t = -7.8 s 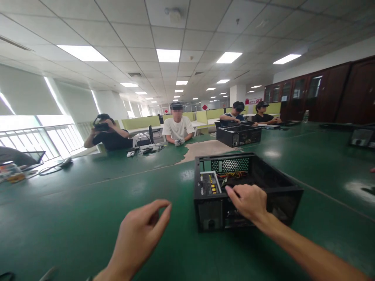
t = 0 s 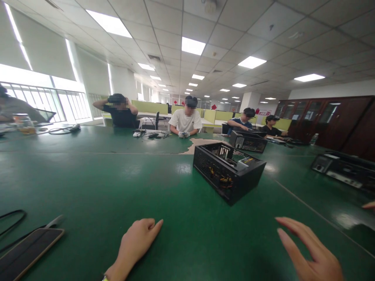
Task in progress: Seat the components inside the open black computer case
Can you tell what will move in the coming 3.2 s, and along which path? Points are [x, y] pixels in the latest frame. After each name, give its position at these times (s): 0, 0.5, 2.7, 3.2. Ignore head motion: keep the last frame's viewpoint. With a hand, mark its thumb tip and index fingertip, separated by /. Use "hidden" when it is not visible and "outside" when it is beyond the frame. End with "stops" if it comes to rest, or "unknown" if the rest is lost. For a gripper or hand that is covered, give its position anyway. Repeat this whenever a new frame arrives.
open black computer case: [229, 170] [222, 169] [191, 184] [193, 139]
left hand: [161, 220]/[149, 237] [159, 221]/[149, 237] [151, 186]/[161, 178] [191, 228]/[189, 231]

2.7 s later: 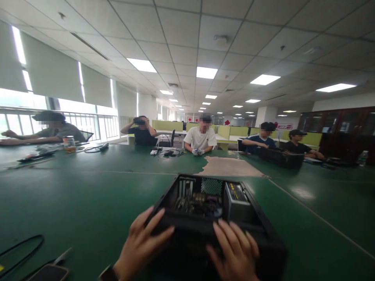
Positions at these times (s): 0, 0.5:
open black computer case: [211, 219] [211, 160]
left hand: [165, 215]/[176, 206] outside
right hand: [213, 220]/[209, 200] [203, 246]/[205, 260]

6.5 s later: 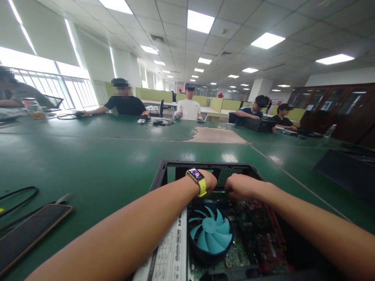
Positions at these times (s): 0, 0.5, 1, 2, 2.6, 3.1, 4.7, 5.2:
black computer case with teal fan: [217, 230] [217, 228] [214, 226] [208, 221] [208, 212] [211, 213] [212, 220] [191, 139]
right hand: [233, 196]/[230, 197] [222, 200]/[219, 196] unknown

